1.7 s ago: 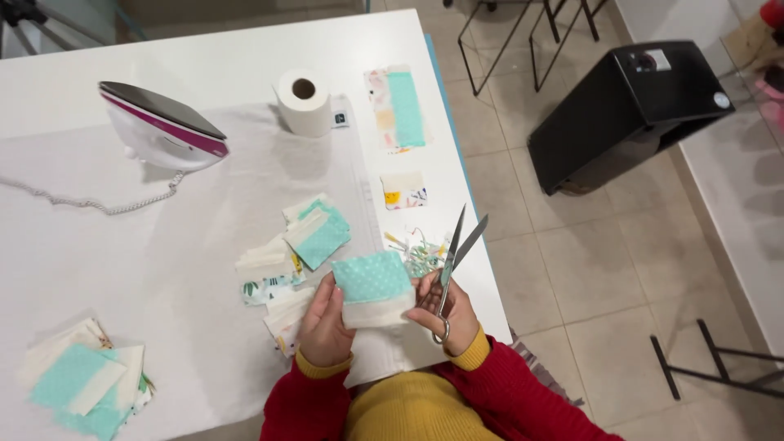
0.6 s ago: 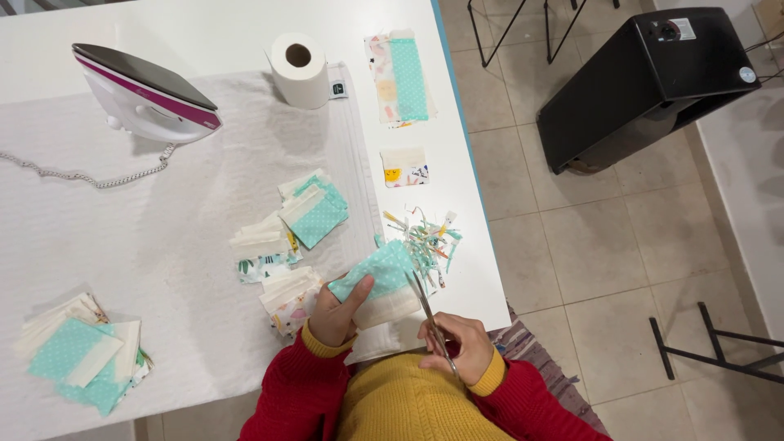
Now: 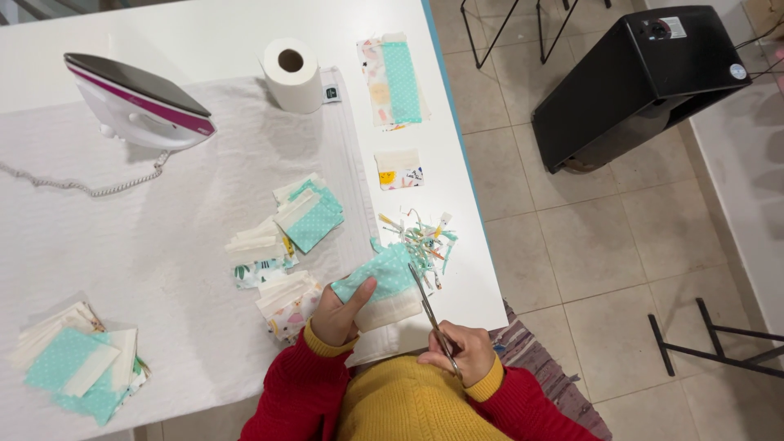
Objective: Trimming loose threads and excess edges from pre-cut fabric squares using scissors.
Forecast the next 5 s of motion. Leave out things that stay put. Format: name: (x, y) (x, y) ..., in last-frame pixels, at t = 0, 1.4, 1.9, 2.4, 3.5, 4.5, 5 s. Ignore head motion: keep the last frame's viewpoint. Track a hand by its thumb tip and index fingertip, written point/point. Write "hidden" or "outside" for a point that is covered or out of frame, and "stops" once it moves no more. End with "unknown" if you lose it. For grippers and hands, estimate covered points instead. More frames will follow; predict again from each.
metal scissors: (432, 321) (435, 266) (446, 260) (456, 293) (440, 317) (441, 308) (440, 296)
mint dotted and cream fabric square: (381, 285) (395, 280) (404, 283) (389, 274) (387, 273) (399, 280) (400, 283)
left hand: (369, 284)/(384, 278) (387, 279)/(397, 251) (395, 291)/(367, 239) (388, 289)/(383, 264) (370, 260)/(387, 251) (384, 267)/(400, 261) (387, 273)/(394, 274)
right hand: (418, 358)/(438, 352) (411, 284)/(409, 271) (423, 283)/(426, 264) (436, 321)/(435, 301) (425, 351)/(442, 346) (422, 340)/(435, 332) (427, 325)/(438, 327)

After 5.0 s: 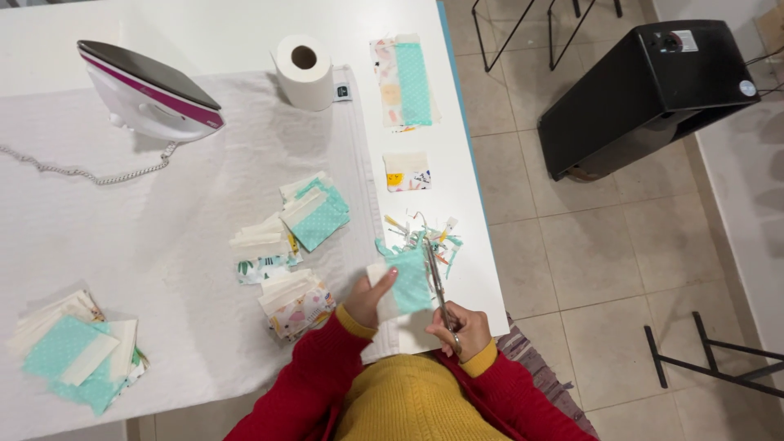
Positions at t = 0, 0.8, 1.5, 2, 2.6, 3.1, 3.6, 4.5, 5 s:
metal scissors: (441, 298) (463, 272) (454, 287) (448, 279) (421, 258) (406, 270) (409, 312) (463, 268) (459, 341)
mint dotted and cream fabric square: (402, 283) (304, 220) stops
mint dotted and cream fabric square: (71, 350) (71, 350) (71, 350) (71, 350) (71, 350) (61, 349) (175, 333) (411, 299) (396, 284)
left hand: (389, 272)/(396, 274) (419, 269)/(391, 233) (423, 242)/(415, 213) (339, 292)/(345, 274) (218, 328)/(214, 320) (93, 342)/(109, 324) (143, 345)/(138, 334) (394, 308)/(401, 262) (380, 274)/(398, 264)
right hand: (427, 326)/(438, 329) (445, 287)/(453, 261) (447, 299)/(446, 300) (440, 288)/(432, 303) (410, 267)/(402, 269) (399, 284)/(393, 281) (393, 325)/(390, 319) (426, 306)/(449, 287) (447, 373)/(445, 343)

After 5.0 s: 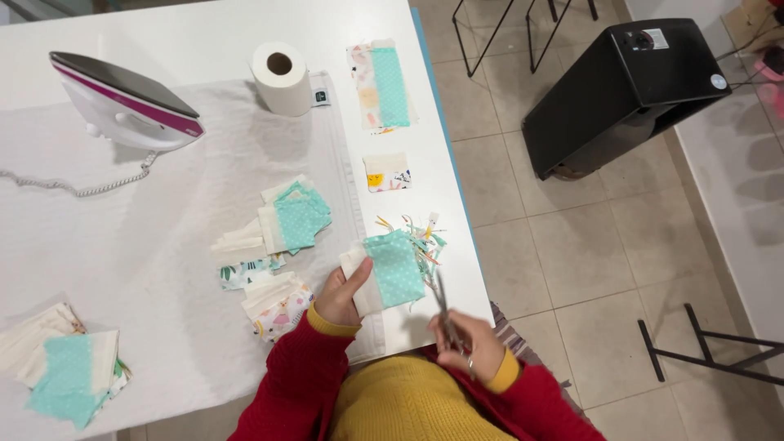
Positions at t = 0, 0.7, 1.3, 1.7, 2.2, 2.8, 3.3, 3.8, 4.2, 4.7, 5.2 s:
metal scissors: (447, 322) (429, 330) (430, 315) (432, 311) (430, 303) (430, 299) (427, 292) (445, 320) (448, 322) (448, 324) (443, 319)
mint dotted and cream fabric square: (383, 271) (373, 266) (378, 265) (382, 265) (387, 273) (392, 280) (393, 279) (380, 304) (386, 307) (391, 305) (396, 309)
left hand: (367, 261)/(385, 252) (349, 247)/(381, 240) (352, 247)/(379, 242) (357, 247)/(383, 244) (364, 253)/(390, 252) (373, 257)/(397, 256) (376, 257)/(397, 259) (380, 284)/(389, 290) (388, 292)/(392, 304) (396, 293)/(397, 307) (400, 299)/(401, 314)
right hand: (436, 353)/(434, 326) (417, 372)/(419, 343) (412, 353)/(428, 339) (417, 352)/(435, 345) (410, 339)/(426, 329) (409, 336)/(424, 325) (410, 323)/(426, 324) (443, 364)/(438, 334) (449, 365)/(451, 339) (455, 368)/(456, 346) (445, 363)/(454, 345)

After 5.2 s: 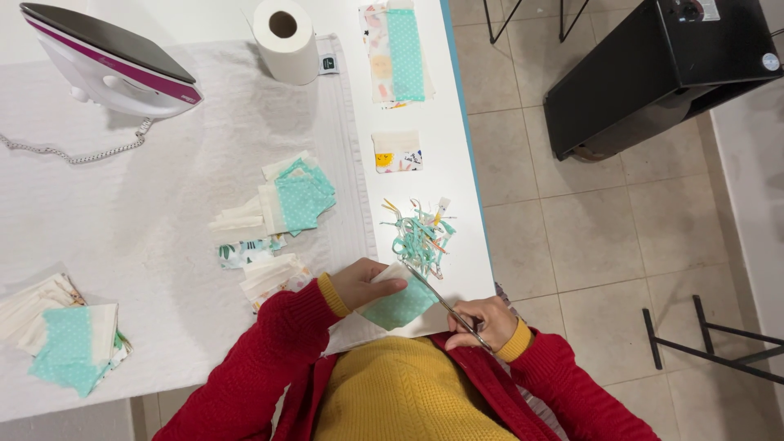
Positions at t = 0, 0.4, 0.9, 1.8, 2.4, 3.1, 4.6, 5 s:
metal scissors: (447, 306) (446, 312) (448, 308) (473, 259) (467, 255) (447, 254) (434, 304) (433, 294)
mint dotted and cream fabric square: (399, 298) (399, 302) (406, 303) (294, 207) stops
mint dotted and cream fabric square: (75, 347) (75, 347) (75, 347) (75, 347) (147, 282) (366, 271) (370, 271) (378, 275)
left hand: (403, 285)/(404, 298) (405, 287)/(406, 299) (412, 289)/(411, 299) (162, 250)/(152, 239) (169, 272)/(158, 269) (360, 261)/(372, 244) (363, 254)/(379, 239) (371, 260)/(387, 246)
right hand: (447, 351)/(457, 333) (445, 354)/(457, 338) (440, 345)/(454, 332) (463, 271)/(461, 276) (453, 272)/(452, 273) (417, 281)/(433, 273) (416, 340)/(430, 323) (412, 325)/(429, 315)

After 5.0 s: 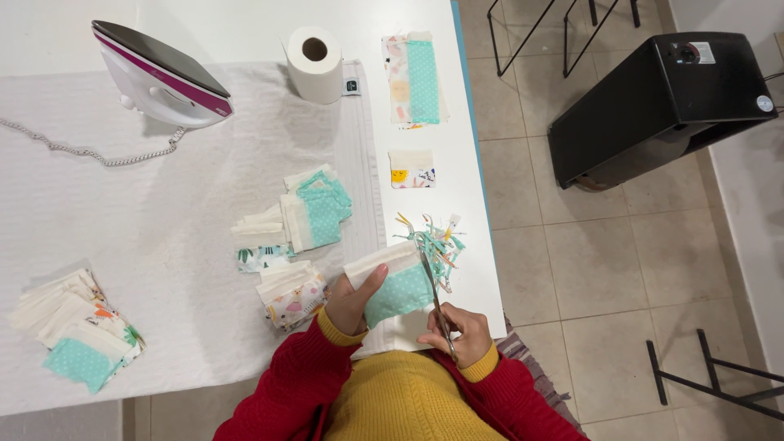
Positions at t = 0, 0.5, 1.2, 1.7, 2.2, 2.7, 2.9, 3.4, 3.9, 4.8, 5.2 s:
metal scissors: (439, 310) (443, 310) (456, 259) (409, 356) (434, 330) (431, 316) (433, 312) (433, 308) (433, 301) (445, 296) (471, 283)
mint dotted and cream fabric square: (390, 283) (396, 284) (406, 283) (400, 299) (379, 261) (377, 263) (380, 263) (388, 269) (392, 271) (323, 217) (321, 211)
left hand: (380, 272)/(396, 260) (385, 271)/(398, 260) (374, 279)/(395, 278) (380, 273)/(411, 275) (358, 254)/(385, 248) (358, 254)/(378, 252) (363, 256)/(382, 250) (380, 295)/(369, 250) (377, 297)/(376, 253) (318, 213)/(322, 210) (221, 236)/(208, 218)
right hand: (417, 339)/(434, 330) (423, 340)/(437, 334) (439, 280)/(444, 274) (423, 335)/(425, 331) (417, 367)/(423, 342) (411, 352)/(423, 335) (414, 349)/(430, 341) (411, 342)/(425, 330) (410, 331)/(426, 329) (436, 307)/(432, 318) (487, 280)/(460, 296)

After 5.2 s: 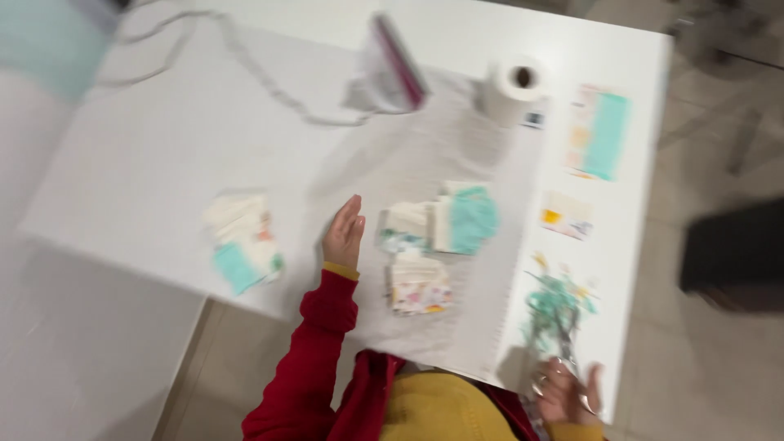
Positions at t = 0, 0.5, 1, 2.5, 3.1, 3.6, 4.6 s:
metal scissors: (567, 355) (591, 345) (563, 324) (603, 368) (556, 405) (546, 388) (540, 388)
mint dotted and cream fabric square: (243, 262) (244, 261) (280, 275) (552, 350) (527, 328) (518, 330) (519, 334)
left hand: (359, 217)/(353, 199) (260, 258)/(247, 237) (286, 256)/(274, 251) (515, 326)/(531, 323) (478, 315)/(500, 304) (465, 318)/(494, 305) (470, 330)/(490, 310)
right hand: (587, 359)/(550, 363) (604, 351)/(586, 353) (566, 328)/(540, 330) (546, 372)/(581, 366) (529, 436)/(544, 416) (523, 427)/(535, 410) (519, 426)/(535, 418)

